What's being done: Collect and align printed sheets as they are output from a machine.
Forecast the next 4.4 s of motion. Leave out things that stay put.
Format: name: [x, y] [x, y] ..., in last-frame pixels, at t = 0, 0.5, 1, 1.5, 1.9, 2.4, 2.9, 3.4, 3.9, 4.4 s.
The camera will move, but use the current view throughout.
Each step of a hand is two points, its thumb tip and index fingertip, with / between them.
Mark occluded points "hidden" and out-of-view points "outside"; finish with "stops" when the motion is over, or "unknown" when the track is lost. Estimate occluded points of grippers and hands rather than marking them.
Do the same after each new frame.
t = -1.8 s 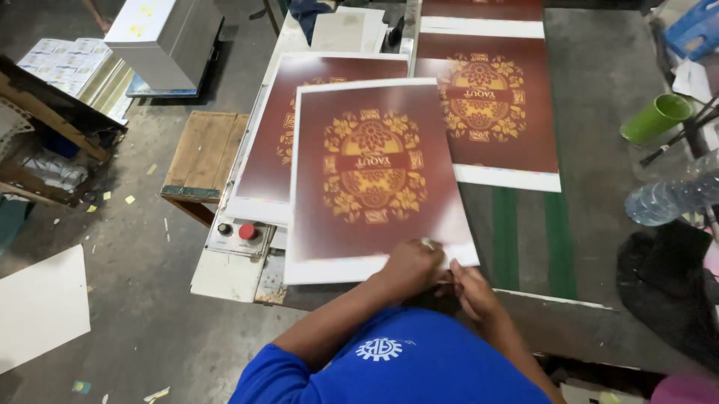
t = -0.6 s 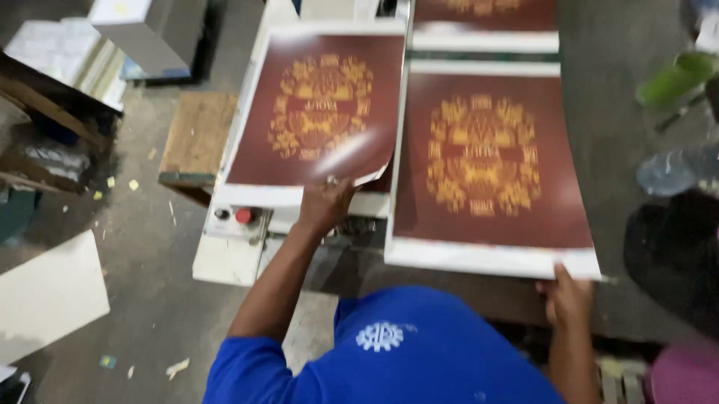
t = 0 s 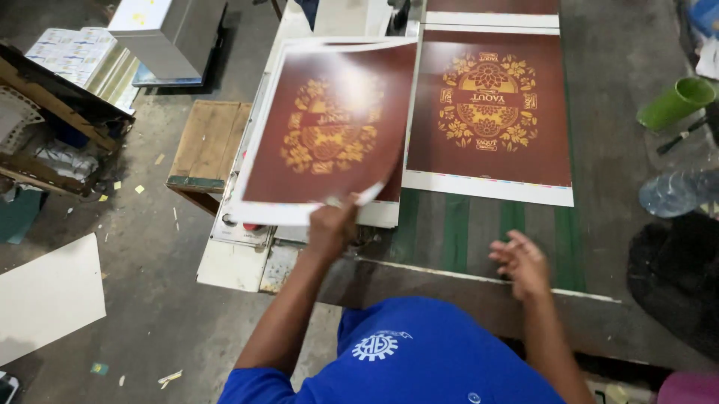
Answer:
maroon and gold printed sheet: [328, 126] [419, 171] [509, 199] [488, 166] [494, 58] stops
maroon and gold printed sheet: hidden [319, 124] [319, 124] [339, 126] [322, 128] [412, 161] [496, 189] [488, 178] [499, 109] [499, 109]
maroon and gold printed sheet: hidden hidden hidden hidden hidden [313, 127] [313, 127] [329, 128] [324, 125] [390, 171]
left hand: [353, 207]/[355, 198] [424, 252]/[421, 243] [357, 216]/[364, 201] [356, 218]/[358, 212] [342, 209]/[345, 201] [433, 270]/[429, 241] [362, 224]/[360, 202] [350, 213]/[348, 209] [327, 205]/[331, 191] [432, 267]/[428, 251]
right hand: [513, 243]/[512, 233] [493, 263]/[490, 255] [587, 304]/[596, 292] [555, 268]/[558, 260] [546, 229]/[538, 239] [480, 258]/[479, 258] [580, 297]/[587, 285] [559, 278]/[566, 268] [547, 233]/[544, 238] [473, 254]/[470, 254]

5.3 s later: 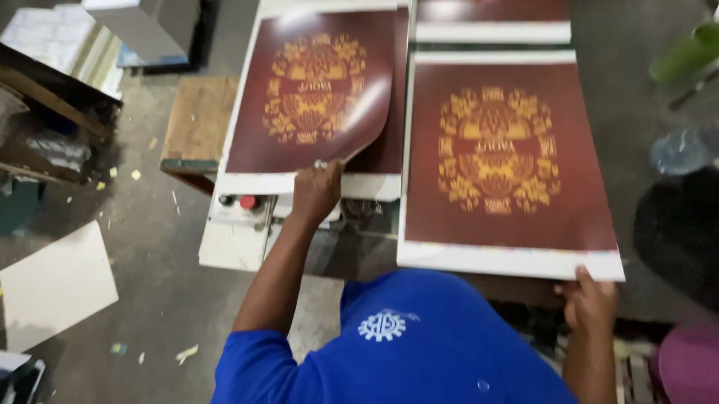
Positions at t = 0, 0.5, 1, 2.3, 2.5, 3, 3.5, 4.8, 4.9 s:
maroon and gold printed sheet: [498, 157] [494, 88] [493, 42] hidden hidden hidden hidden hidden hidden
maroon and gold printed sheet: [316, 94] [319, 96] [357, 134] [490, 124] [491, 91] [488, 21] stops
maroon and gold printed sheet: hidden hidden [258, 91] [328, 83] [326, 84] [364, 123] [468, 140] [498, 59] [498, 59]
maroon and gold printed sheet: hidden hidden hidden hidden hidden [264, 88] [264, 88] [352, 111] [371, 127]
left hand: [336, 169]/[338, 166] [343, 179]/[347, 174] [441, 236]/[431, 227] [354, 182]/[354, 175] [343, 167]/[344, 162] [427, 224]/[426, 210] [372, 203]/[358, 159] [408, 211]/[407, 196] [430, 222]/[434, 207]
right hand: [579, 268]/[584, 258] [564, 176]/[558, 174] [449, 227]/[436, 228] [567, 229]/[569, 221] [566, 180]/[563, 176] [448, 235]/[437, 224] [557, 244]/[561, 233] [470, 220]/[469, 207] [455, 228]/[444, 222]

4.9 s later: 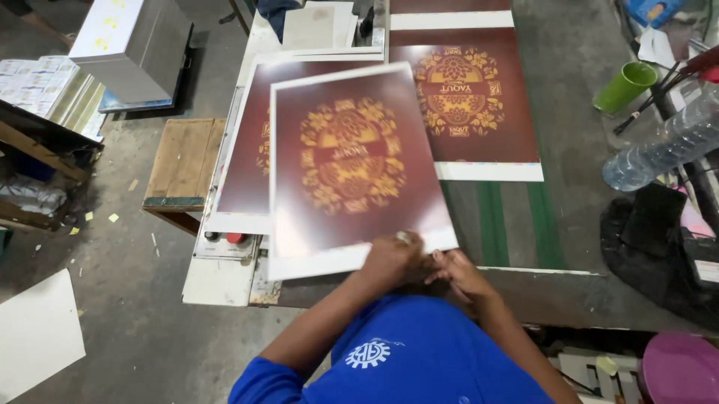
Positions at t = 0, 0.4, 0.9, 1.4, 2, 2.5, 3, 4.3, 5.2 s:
maroon and gold printed sheet: [353, 164] [418, 174] [479, 184] [469, 157] [450, 41] [450, 41] [450, 41] hidden hidden
maroon and gold printed sheet: [254, 140] [254, 140] [254, 140] [320, 131] [347, 135] [434, 173] [477, 191] [471, 102] hidden
maroon and gold printed sheet: hidden hidden hidden hidden [248, 142] [248, 142] [302, 134] [377, 162] [486, 176]
maroon and gold printed sheet: hidden hidden hidden hidden hidden hidden hidden [268, 138] [315, 129]
left hand: [413, 251]/[415, 236] [366, 235]/[362, 205] [353, 236]/[347, 205] [346, 222]/[337, 222] [400, 245]/[400, 226] [351, 258]/[350, 215] [325, 197]/[324, 196] [410, 251]/[411, 240] [340, 197]/[339, 189]
right hand: [437, 255]/[426, 250] [511, 260]/[513, 250] [573, 293]/[575, 284] [542, 251]/[543, 244] [434, 253]/[426, 236] [529, 268]/[530, 259] [574, 297]/[575, 291] [469, 252]/[469, 248] [569, 297]/[572, 293]

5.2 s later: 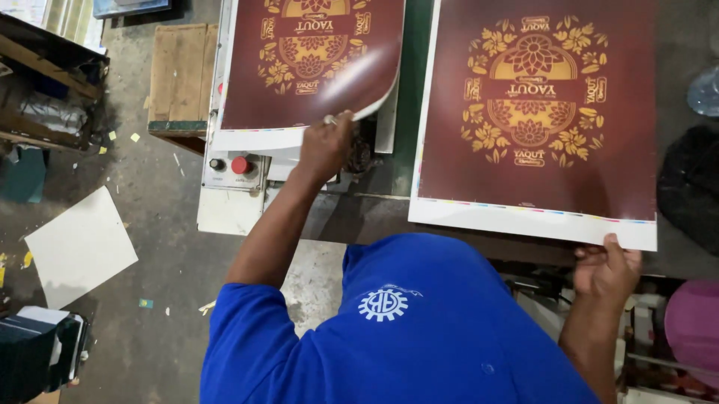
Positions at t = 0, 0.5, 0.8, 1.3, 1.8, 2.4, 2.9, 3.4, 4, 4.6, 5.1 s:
maroon and gold printed sheet: [534, 101] [506, 44] outside outside hidden hidden hidden hidden hidden hidden hidden
maroon and gold printed sheet: [315, 36] [313, 43] [303, 40] [381, 74] [508, 89] [501, 43] outside outside outside hidden hidden
maroon and gold printed sheet: hidden hidden hidden [252, 51] [252, 51] [309, 41] [355, 85] [472, 91] [516, 104] outside outside
maroon and gold printed sheet: hidden hidden hidden hidden hidden hidden [235, 43] [235, 43] [306, 45] [301, 47] [385, 88]
left hand: [349, 124]/[349, 114] [343, 146]/[348, 133] [327, 141]/[328, 124] [423, 188]/[426, 170] [360, 159]/[357, 134] [334, 132]/[337, 122] [448, 193]/[439, 171] [375, 173]/[365, 131] [353, 132]/[354, 132] [346, 153]/[349, 134] [446, 194]/[448, 177]
right hand: [609, 234]/[615, 230] [579, 160]/[582, 152] [573, 112]/[567, 110] [477, 179]/[474, 167] [601, 211]/[605, 205] [575, 152]/[574, 146] [460, 183]/[441, 192] [586, 193]/[596, 177] [608, 220]/[617, 208] [570, 158]/[588, 151] [496, 182]/[496, 173]

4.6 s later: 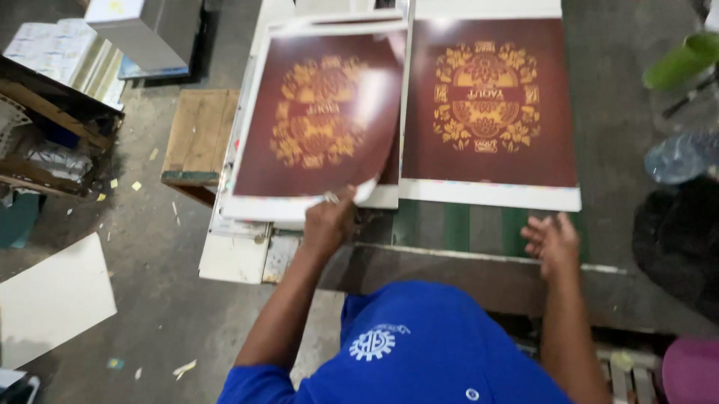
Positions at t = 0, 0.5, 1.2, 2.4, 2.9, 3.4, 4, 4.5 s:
maroon and gold printed sheet: [320, 117] [388, 152] [506, 168] [486, 40] [486, 40] [486, 40] hidden hidden
maroon and gold printed sheet: hidden [279, 105] [279, 105] [372, 151] [482, 157] [505, 166] [490, 107] [498, 61]
maroon and gold printed sheet: hidden hidden hidden [264, 104] [264, 104] [327, 99] [330, 105] [385, 138]
left hand: [347, 204]/[351, 188] [436, 246]/[438, 230] [360, 196]/[362, 179] [450, 261]/[437, 243] [368, 215]/[362, 174] [352, 168]/[350, 167] [346, 178]/[346, 171] [447, 248]/[446, 227]
right hand: [544, 220]/[561, 215] [481, 238]/[481, 230] [598, 277]/[605, 266] [462, 234]/[455, 234] [569, 264]/[574, 255] [585, 283]/[589, 273] [555, 209]/[559, 205] [463, 234]/[454, 232]

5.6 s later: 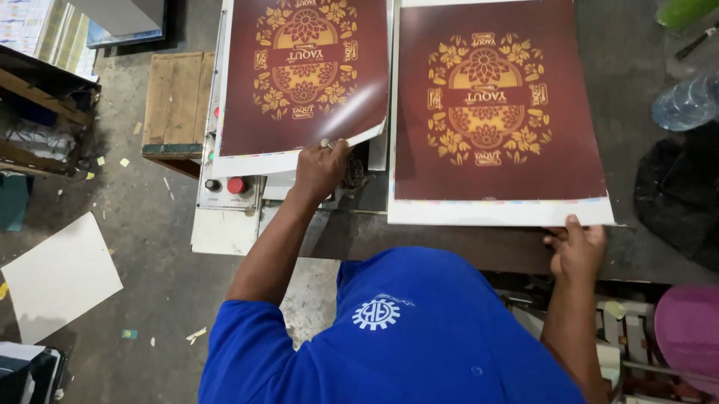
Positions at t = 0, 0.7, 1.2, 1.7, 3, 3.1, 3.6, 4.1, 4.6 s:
maroon and gold printed sheet: [486, 107] [483, 29] [483, 29] hidden hidden hidden hidden hidden hidden
maroon and gold printed sheet: [304, 63] [346, 105] [446, 108] [497, 124] [516, 13] [516, 13] hidden hidden hidden
maroon and gold printed sheet: hidden [236, 74] [236, 74] [300, 56] [397, 108] [425, 107] [503, 122] [488, 100] [488, 40]
maroon and gold printed sheet: hidden hidden hidden hidden [276, 65] [276, 65] [304, 55] [320, 74] [341, 97]
left hand: [345, 148]/[341, 153] [434, 206]/[430, 192] [365, 174]/[358, 146] [346, 154]/[350, 140] [406, 189]/[402, 174] [383, 177]/[380, 156] [349, 153]/[353, 141] [357, 149]/[356, 141] [414, 192]/[412, 186]
right hand: [571, 214]/[577, 205] [454, 208]/[442, 201] [546, 211]/[553, 201] [587, 239]/[598, 227] [501, 200]/[497, 194] [527, 204]/[528, 195] [592, 239]/[594, 228] [561, 208]/[563, 199] [483, 200]/[478, 184]

